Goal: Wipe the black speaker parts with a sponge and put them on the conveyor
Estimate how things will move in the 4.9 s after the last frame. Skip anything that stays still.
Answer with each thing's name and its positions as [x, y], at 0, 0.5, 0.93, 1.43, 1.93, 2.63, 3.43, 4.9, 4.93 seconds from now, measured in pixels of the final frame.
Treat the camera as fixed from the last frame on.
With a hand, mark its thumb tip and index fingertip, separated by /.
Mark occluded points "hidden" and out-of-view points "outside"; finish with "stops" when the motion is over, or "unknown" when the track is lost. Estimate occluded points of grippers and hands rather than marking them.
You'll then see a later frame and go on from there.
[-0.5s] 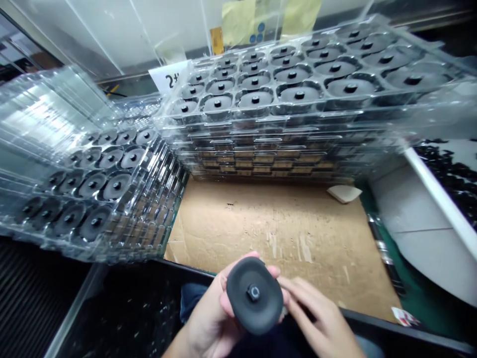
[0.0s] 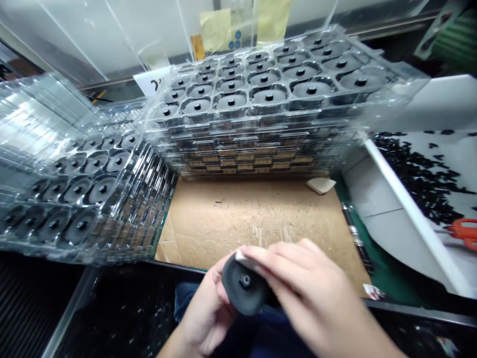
black oval speaker part: [245, 283] [235, 297] [231, 277] [240, 312] [240, 274] [238, 271] [241, 275] [247, 294] [247, 288]
cream wedge sponge: [244, 260] [211, 266] [262, 257] [219, 271] [301, 301] [290, 280] [238, 296] [237, 267] [237, 267]
left hand: [238, 288]/[248, 255] [223, 302]/[238, 248] [215, 297]/[227, 245] [222, 288]/[241, 268] [225, 287]/[235, 241] [215, 280]/[233, 244] [235, 291]/[241, 246] [252, 289]/[265, 269] [252, 289]/[265, 269]
right hand: [266, 277]/[239, 260] [258, 272]/[230, 257] [272, 260]/[261, 253] [255, 283]/[225, 278] [302, 295]/[286, 274] [293, 278]/[281, 259] [257, 296]/[234, 285] [255, 282]/[231, 282] [256, 274]/[232, 275]

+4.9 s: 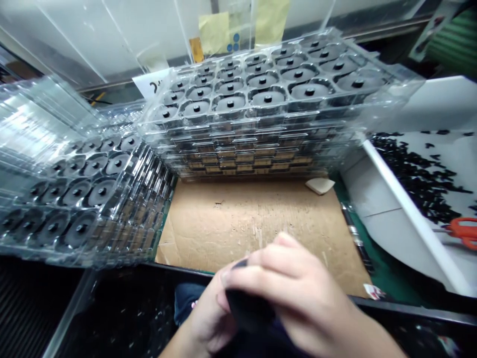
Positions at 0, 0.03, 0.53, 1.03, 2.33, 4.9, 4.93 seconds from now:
black oval speaker part: [249, 298] [249, 292] [241, 270] [231, 258] [240, 259] [238, 285] [236, 276]
cream wedge sponge: [239, 271] [239, 270] [215, 273] [269, 253] [280, 274] [213, 262] [225, 246]
left hand: [254, 293]/[266, 273] [254, 293]/[266, 273] [233, 273]/[249, 255] [221, 272]/[225, 234] [223, 262]/[235, 238] [222, 293]/[238, 251] [222, 293]/[238, 251]
right hand: [257, 286]/[233, 286] [258, 278]/[234, 279] [258, 265]/[246, 248] [268, 252]/[259, 245] [278, 269]/[269, 259] [250, 258]/[228, 256] [252, 250]/[232, 249]

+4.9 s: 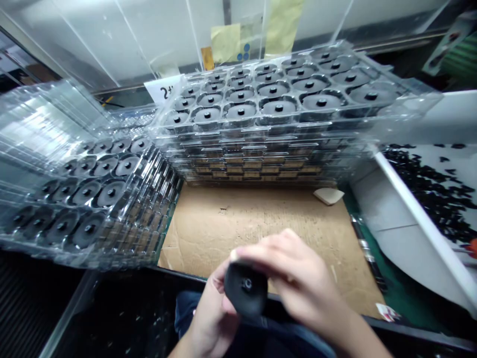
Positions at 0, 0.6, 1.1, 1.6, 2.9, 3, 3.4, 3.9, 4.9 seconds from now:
black oval speaker part: [246, 287] [238, 269] [241, 288] hidden [247, 285] [237, 282] [249, 286] [244, 269] [255, 280]
cream wedge sponge: [235, 256] [217, 278] [265, 297] [239, 286] [235, 278] [263, 281] [243, 272] [289, 264] [281, 251]
left hand: [232, 306]/[246, 261] [219, 286]/[227, 251] [226, 305]/[239, 257] unknown
right hand: [264, 262]/[242, 259] [250, 296]/[229, 283] [270, 297]/[247, 286] [259, 293]/[233, 283] [282, 301]/[252, 284] [274, 293]/[242, 279] [278, 283]/[255, 269] [286, 267]/[275, 255] [289, 251]/[282, 241]

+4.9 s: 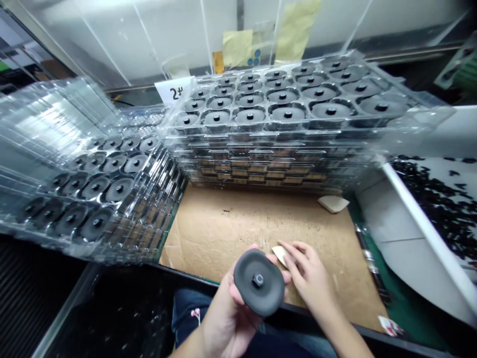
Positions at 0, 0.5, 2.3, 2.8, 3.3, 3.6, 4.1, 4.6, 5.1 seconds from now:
black oval speaker part: [259, 282] [271, 304] hidden hidden hidden hidden hidden hidden hidden
black oval speaker part: hidden hidden hidden [455, 265] [302, 321] [255, 304] [220, 272] [226, 262] [227, 261]
black oval speaker part: hidden hidden outside outside outside hidden hidden hidden [324, 212]
left hand: [243, 289]/[254, 251] [274, 337]/[227, 250] unknown
right hand: [290, 256]/[284, 246] [293, 277]/[281, 271] unknown

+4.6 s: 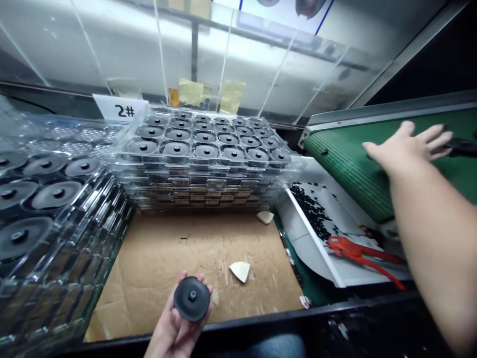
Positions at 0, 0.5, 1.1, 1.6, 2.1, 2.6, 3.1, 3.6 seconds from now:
cream wedge sponge: [240, 271] [240, 271] [238, 270] [237, 293] [208, 295] [216, 348] [220, 309] [230, 283]
black oval speaker part: [192, 298] [193, 296] [202, 289] [208, 298] [219, 325] [223, 330] [228, 335] [235, 342]
black oval speaker part: hidden [263, 226] [243, 239] stops
left hand: [173, 303]/[184, 275] [178, 304]/[187, 275] [194, 292]/[194, 270] [202, 301]/[199, 275] [226, 315]/[218, 287] [231, 319]/[225, 295] unknown
right hand: [392, 122]/[395, 121] [255, 233]/[259, 207] [239, 277]/[234, 263] [243, 289]/[237, 283] [229, 315]/[211, 310] [236, 349]/[216, 342] outside [244, 292]/[227, 284]

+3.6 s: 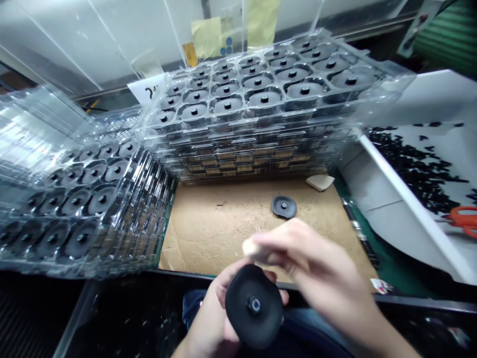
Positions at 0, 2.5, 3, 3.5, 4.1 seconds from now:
cream wedge sponge: [255, 250] [274, 276] [259, 284] [294, 294] [272, 271]
black oval speaker part: [254, 306] [240, 287] [254, 305] [246, 271] [236, 263]
left hand: [249, 320]/[255, 265] [235, 290]/[240, 253] [260, 286]/[272, 275] [234, 304]/[234, 243] [248, 280]/[220, 243]
right hand: [268, 261]/[248, 250] [280, 266]/[269, 262] [269, 283]/[246, 296] [299, 286]/[284, 277] [272, 275]/[254, 257]

